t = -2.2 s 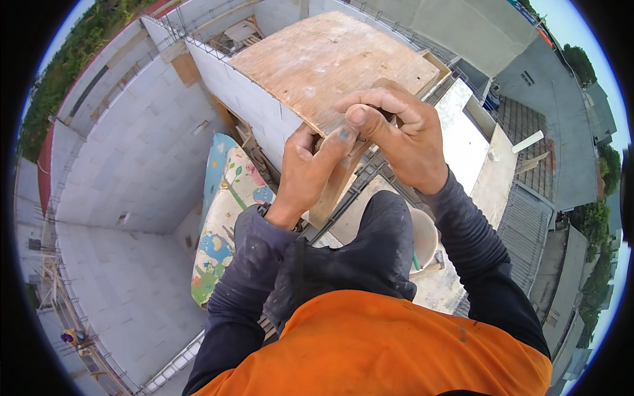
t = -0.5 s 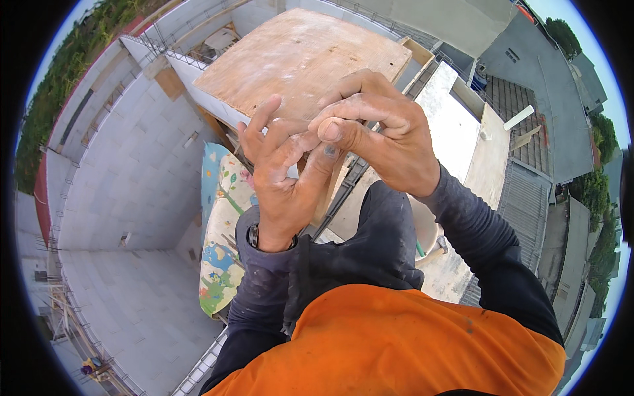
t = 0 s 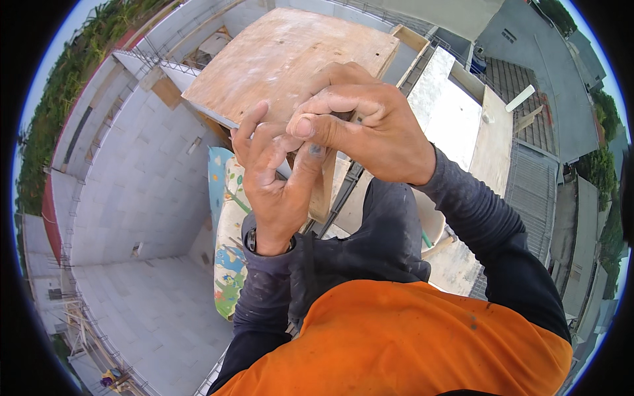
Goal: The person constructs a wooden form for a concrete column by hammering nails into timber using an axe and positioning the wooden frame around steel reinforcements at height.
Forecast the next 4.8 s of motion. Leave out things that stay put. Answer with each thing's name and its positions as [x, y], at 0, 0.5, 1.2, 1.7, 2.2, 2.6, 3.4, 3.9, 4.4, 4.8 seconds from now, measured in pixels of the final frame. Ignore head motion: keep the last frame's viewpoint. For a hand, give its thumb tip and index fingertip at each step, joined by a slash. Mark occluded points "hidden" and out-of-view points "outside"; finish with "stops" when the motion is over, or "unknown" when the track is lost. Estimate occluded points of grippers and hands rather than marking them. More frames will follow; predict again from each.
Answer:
plywood panel with timber edging: [287, 67] [330, 58] [320, 101] [302, 77] [274, 62] [260, 63] [264, 69] [287, 72] [284, 71] [267, 83]
long timber post: [323, 188] [340, 166] [355, 155] [327, 164] [309, 167] [309, 178] [317, 190] [321, 197] [321, 201] [310, 205]
axe with wooden handle: hidden [462, 218] [455, 247] [485, 238] [426, 81] [392, 89] [395, 79] [368, 93] [378, 98] [372, 94]
long steel nail: hidden [277, 107] [289, 136] [294, 128] [293, 106] [301, 106] [314, 119] [300, 129] [312, 126] [307, 130]
left hand: [319, 145]/[311, 134] [277, 122]/[284, 110] [284, 155]/[296, 139] [302, 142]/[305, 144] [295, 124]/[298, 122] [298, 126]/[301, 121] [310, 131]/[313, 125] [304, 141]/[305, 136] [311, 140]/[299, 128] [262, 161]/[249, 140]
right hand: [300, 133]/[302, 121] [489, 113]/[483, 100] [429, 252]/[430, 262] [470, 240]/[464, 249] [462, 134]/[448, 111] [465, 139]/[441, 84] [459, 136]/[444, 74] [334, 127]/[336, 122] [329, 126]/[345, 115] [320, 132]/[341, 117]

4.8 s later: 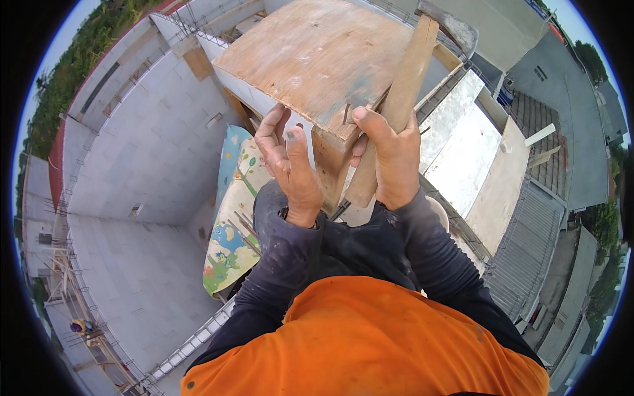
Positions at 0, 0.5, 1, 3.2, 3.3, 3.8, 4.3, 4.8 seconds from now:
plywood panel with timber edging: [315, 57] [313, 59] [314, 59] [301, 51] [315, 53] [318, 54] [312, 53] [312, 53]
long timber post: [332, 178] [334, 177] [332, 174] [325, 164] stops
axe with wooden handle: [406, 89] [401, 87] [401, 87] [428, 92] hidden [510, 41] [528, 48] [464, 84]
left hand: [295, 127]/[284, 108] [338, 140]/[336, 112] [334, 136]/[333, 112] [318, 82]/[331, 99] [320, 83]/[330, 96] [323, 84]/[334, 101] [316, 79]/[328, 95] [319, 77]/[333, 95]
right hand: [356, 109]/[375, 104] [362, 103]/[373, 100] [358, 101]/[372, 100] [472, 149]/[486, 125] [569, 114]/[543, 78] [548, 147]/[545, 110] [529, 159]/[537, 120] [485, 166]/[501, 145]

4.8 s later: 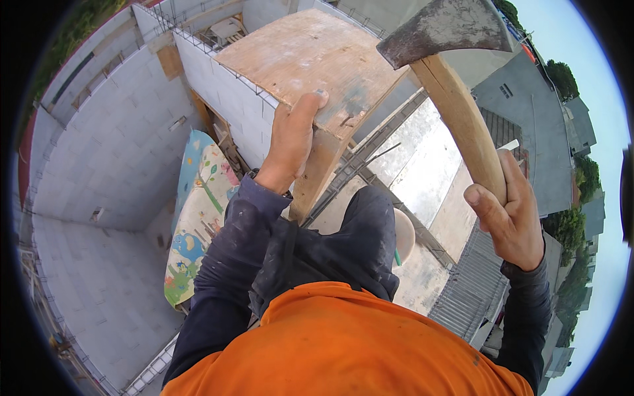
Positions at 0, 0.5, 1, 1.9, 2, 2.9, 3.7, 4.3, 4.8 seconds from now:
plywood panel with timber edging: [312, 65] [307, 57] [312, 60] [328, 66] [324, 64] [331, 62] [339, 64] [321, 64] [318, 57]
long timber post: [315, 178] [314, 174] [315, 172] [321, 180] [321, 179] [321, 177] [331, 175] [316, 178] [323, 174]
axe with wooden handle: [459, 114] [423, 139] [409, 155] [388, 118] [399, 119] [417, 167] [593, 219] [536, 115] [441, 127]
left hand: [317, 91]/[326, 109] [314, 88]/[320, 111] [321, 85]/[330, 106] [324, 93]/[337, 102] [325, 93]/[336, 103] [332, 96]/[336, 114] [340, 90]/[348, 107] [323, 90]/[330, 106] [335, 87]/[341, 110]
right hand: [475, 186]/[483, 167] [440, 206]/[458, 186] [431, 210]/[448, 189] [351, 154]/[364, 141] [376, 157]/[380, 152] [431, 219]/[448, 200] unknown

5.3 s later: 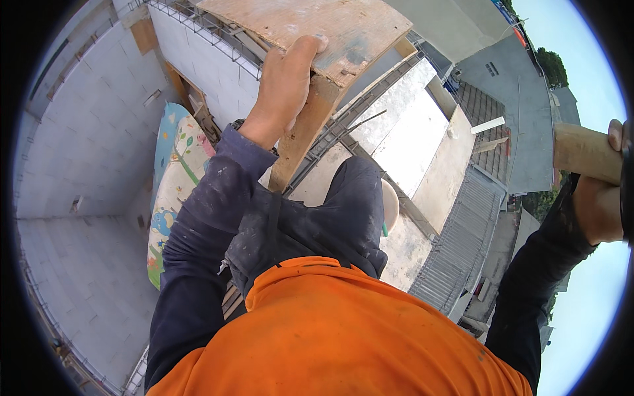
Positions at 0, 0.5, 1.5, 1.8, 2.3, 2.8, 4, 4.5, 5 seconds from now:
plywood panel with timber edging: [317, 20] [291, 18] [304, 49] [310, 56] [316, 55] [298, 44] [308, 13] stops
long timber post: [302, 137] [297, 146] [314, 175] [321, 174] [323, 171] [312, 149] [293, 124] [281, 141] [278, 145]
axe with wooden handle: [589, 153] [416, 112] [433, 99] [412, 83] [408, 89] [429, 196] hidden [346, 261] [346, 261]
left hand: [313, 41]/[318, 69] [312, 50]/[319, 70] [320, 137]/[291, 105] [321, 139]/[293, 108] [319, 129]/[292, 100] [301, 119]/[276, 87] [288, 93]/[264, 73] [276, 74]/[248, 67] [277, 81]/[248, 72]

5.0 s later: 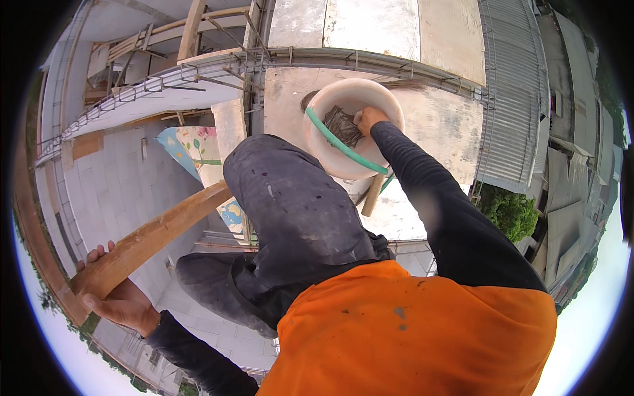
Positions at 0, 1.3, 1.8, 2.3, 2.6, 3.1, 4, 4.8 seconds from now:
plywood panel with timber edging: [28, 203] [39, 211] [44, 241] [38, 252] [35, 267] hidden hidden hidden
long timber post: [154, 238] [148, 242] [135, 289] [138, 294] [129, 306] [129, 321] [128, 335] [123, 326]
long steel nail: hidden [356, 100] hidden [61, 317] [60, 312] [62, 312] [58, 313] [52, 298]
left hand: [85, 300]/[83, 260] [93, 299]/[87, 260] [104, 286]/[91, 257] [107, 288]/[87, 257] [106, 326]/[86, 265] [78, 313]/[73, 306] [73, 318]/[68, 302] [61, 309]/[65, 293]
right hand: [360, 119]/[357, 120] [356, 93]/[353, 97] unknown

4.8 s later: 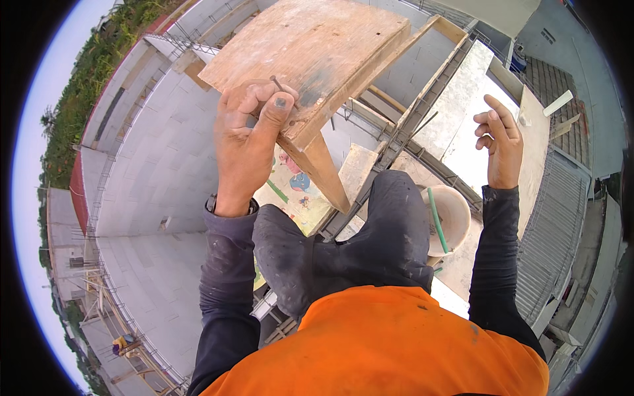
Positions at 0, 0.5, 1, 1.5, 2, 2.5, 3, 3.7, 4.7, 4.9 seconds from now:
plywood panel with timber edging: [307, 54] [325, 56] [301, 73] [289, 62] [266, 64] [272, 66] [275, 61] [279, 88] [270, 62] [269, 56]
long timber post: [322, 173] [341, 178] [329, 167] [312, 175] [301, 189] [302, 192] [301, 193] [304, 193] [304, 172] [301, 160]
axe with wooden handle: [429, 274] [429, 274] [426, 274] [522, 174] [365, 68] [363, 44] outside [374, 94] [355, 65] [342, 45]
long steel nail: [278, 85] [235, 94] [248, 101] [273, 89] [275, 83] [284, 83] [288, 85] [301, 83] [307, 86] [307, 86]
left hand: [285, 99]/[288, 103] [245, 101]/[257, 97] [268, 102]/[271, 107] [280, 102]/[278, 106] [274, 99]/[273, 105] [277, 100]/[274, 101] [282, 105]/[285, 102] [296, 110]/[297, 104] [250, 80]/[286, 73] [275, 80]/[290, 76]
right hand: [493, 118]/[486, 105] [438, 281]/[439, 288] [436, 265]/[440, 272] [515, 194]/[510, 181] [418, 132]/[423, 91] [427, 104]/[435, 47] [434, 49]/[437, 17] [334, 98]/[361, 87] [322, 82]/[346, 85] [320, 79]/[345, 80]

